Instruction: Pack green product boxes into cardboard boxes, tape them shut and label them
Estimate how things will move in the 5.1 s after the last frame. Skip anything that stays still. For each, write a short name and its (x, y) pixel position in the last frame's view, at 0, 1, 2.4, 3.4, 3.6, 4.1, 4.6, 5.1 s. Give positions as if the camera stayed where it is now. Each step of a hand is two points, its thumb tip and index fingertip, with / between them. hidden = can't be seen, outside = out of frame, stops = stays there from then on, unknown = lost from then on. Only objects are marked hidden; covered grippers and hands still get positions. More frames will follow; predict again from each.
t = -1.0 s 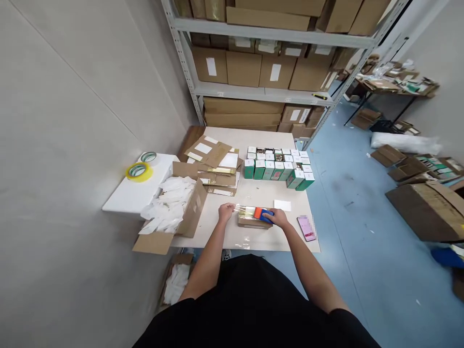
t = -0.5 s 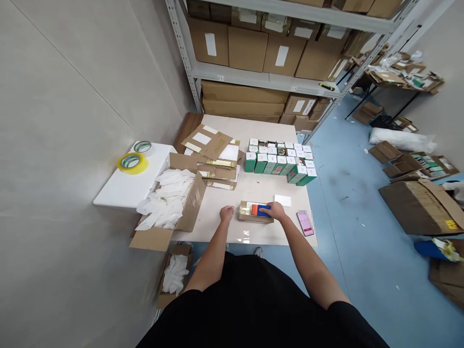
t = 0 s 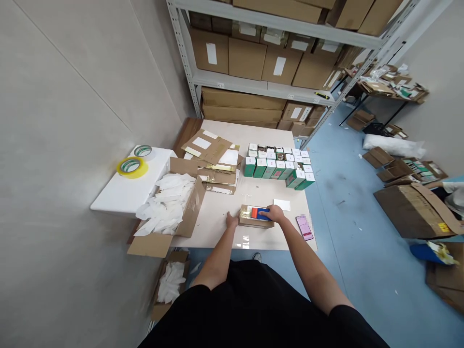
small cardboard box: (254, 217) (258, 215) (258, 214) (253, 208) (252, 208) (251, 209) (250, 212) (252, 209)
blue and orange tape dispenser: (260, 214) (289, 216) (281, 213) (272, 211) (271, 211) (270, 211) (271, 203) (269, 204)
left hand: (240, 215)/(235, 209) (246, 220)/(248, 205) (246, 220)/(241, 205) (244, 221)/(240, 207) (244, 221)/(239, 207) (242, 223)/(236, 207) (240, 214)/(234, 199) (243, 206)/(240, 195)
right hand: (259, 212)/(266, 214) (288, 216)/(294, 217) (283, 213)/(283, 217) (273, 211)/(276, 217) (272, 210)/(275, 216) (270, 211)/(274, 217) (271, 203)/(274, 208) (269, 208)/(270, 207)

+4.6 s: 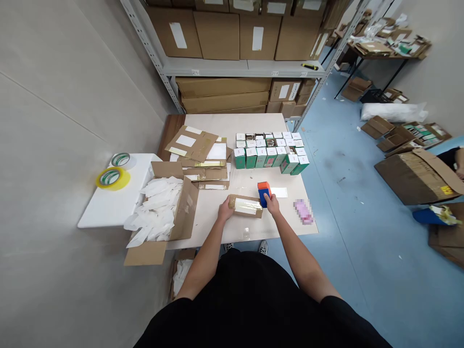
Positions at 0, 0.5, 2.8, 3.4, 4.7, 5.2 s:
small cardboard box: (245, 206) (246, 202) (242, 204) (252, 206) (249, 203) (229, 205)
blue and orange tape dispenser: (265, 194) (262, 195) (251, 201) (259, 203) (276, 203) (233, 199)
left hand: (235, 209)/(227, 195) (237, 201)/(232, 190) (230, 201)/(226, 197) (247, 211)/(241, 196) (234, 201)/(233, 194) (222, 191)/(221, 187)
right hand: (265, 194)/(269, 198) (262, 200)/(264, 198) (251, 199)/(258, 201) (258, 202)/(265, 201) (276, 202)/(282, 204) (232, 198)/(242, 197)

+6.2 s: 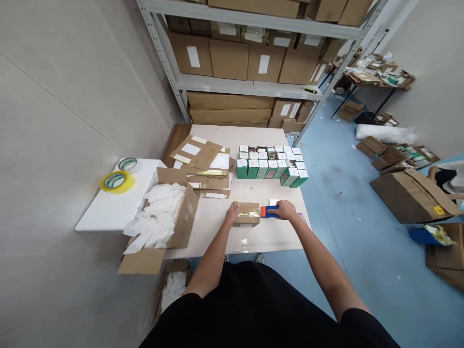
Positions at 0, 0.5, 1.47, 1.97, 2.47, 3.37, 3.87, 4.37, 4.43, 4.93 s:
small cardboard box: (246, 214) (243, 213) (248, 217) (251, 218) (252, 218) (231, 216) (234, 214) stops
blue and orange tape dispenser: (270, 212) (270, 213) (242, 215) (259, 215) (280, 221) (230, 206) (228, 209) (256, 208) (260, 209) (265, 209)
right hand: (268, 210)/(277, 210) (268, 211)/(277, 212) (240, 214)/(250, 212) (257, 216)/(266, 214) (280, 219)/(288, 221) (229, 204)/(239, 203) (226, 210)/(234, 202) (254, 208)/(263, 204) (257, 208)/(267, 205) (263, 208)/(272, 208)

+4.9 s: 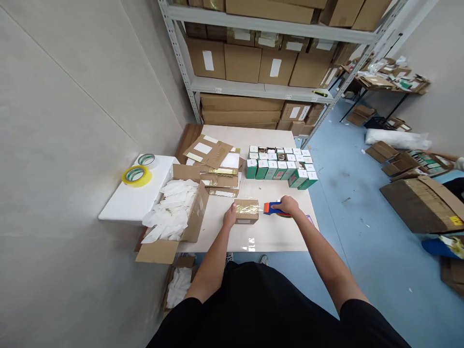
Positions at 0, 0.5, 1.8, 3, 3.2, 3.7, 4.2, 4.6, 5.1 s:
small cardboard box: (246, 211) (246, 211) (241, 212) (257, 194) stops
blue and orange tape dispenser: (274, 208) (271, 209) hidden (290, 227) stops
white label sheet: (285, 204) (285, 204) (285, 204) (285, 204) (285, 204) (284, 203) (285, 203) (292, 199) (302, 202)
left hand: (234, 204)/(235, 204) (235, 204)/(236, 204) (233, 204)/(234, 206) (255, 205)/(255, 196) (268, 203)/(269, 197) (282, 211)/(279, 204) (278, 208)/(275, 202) (286, 203)/(288, 196) (300, 202)/(292, 201)

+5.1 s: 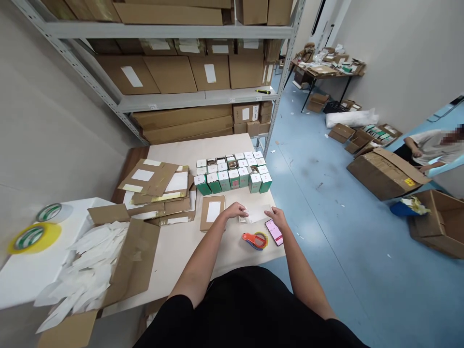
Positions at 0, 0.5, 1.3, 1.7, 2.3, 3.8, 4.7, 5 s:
white label sheet: (254, 216) (256, 214) (247, 213) (227, 194) (227, 195) (220, 204) outside outside
label backing paper strip: hidden hidden hidden hidden hidden hidden (97, 315) outside
left hand: (250, 217)/(244, 217) (249, 215)/(246, 215) (242, 211)/(241, 210) (227, 202)/(227, 202) (228, 205)/(227, 204) (215, 213)/(218, 218) outside outside
right hand: (266, 211)/(273, 215) (268, 210)/(271, 214) (256, 205)/(254, 202) (243, 205)/(241, 204) (241, 207)/(240, 208) (225, 214)/(229, 215) (89, 318)/(103, 303) outside

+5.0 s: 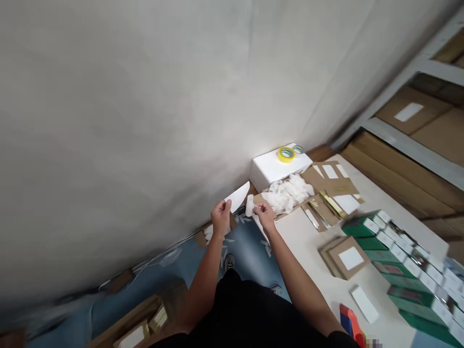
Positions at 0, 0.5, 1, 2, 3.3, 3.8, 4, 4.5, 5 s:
small cardboard box: (346, 258) (346, 258) (346, 258) (346, 258) (346, 258) (346, 246) (345, 246) (335, 237) (336, 243)
white label sheet: (238, 196) (184, 209) (186, 214) (351, 226) (349, 247) (347, 249) (345, 248) (328, 229) hidden
left hand: (229, 200)/(230, 207) (179, 214)/(182, 220) (184, 214)/(188, 218) (342, 243)/(331, 228) (337, 246)/(338, 248) (336, 249)/(342, 249) (333, 256)/(341, 251) (328, 246)/(323, 231) (329, 250)/(326, 238)

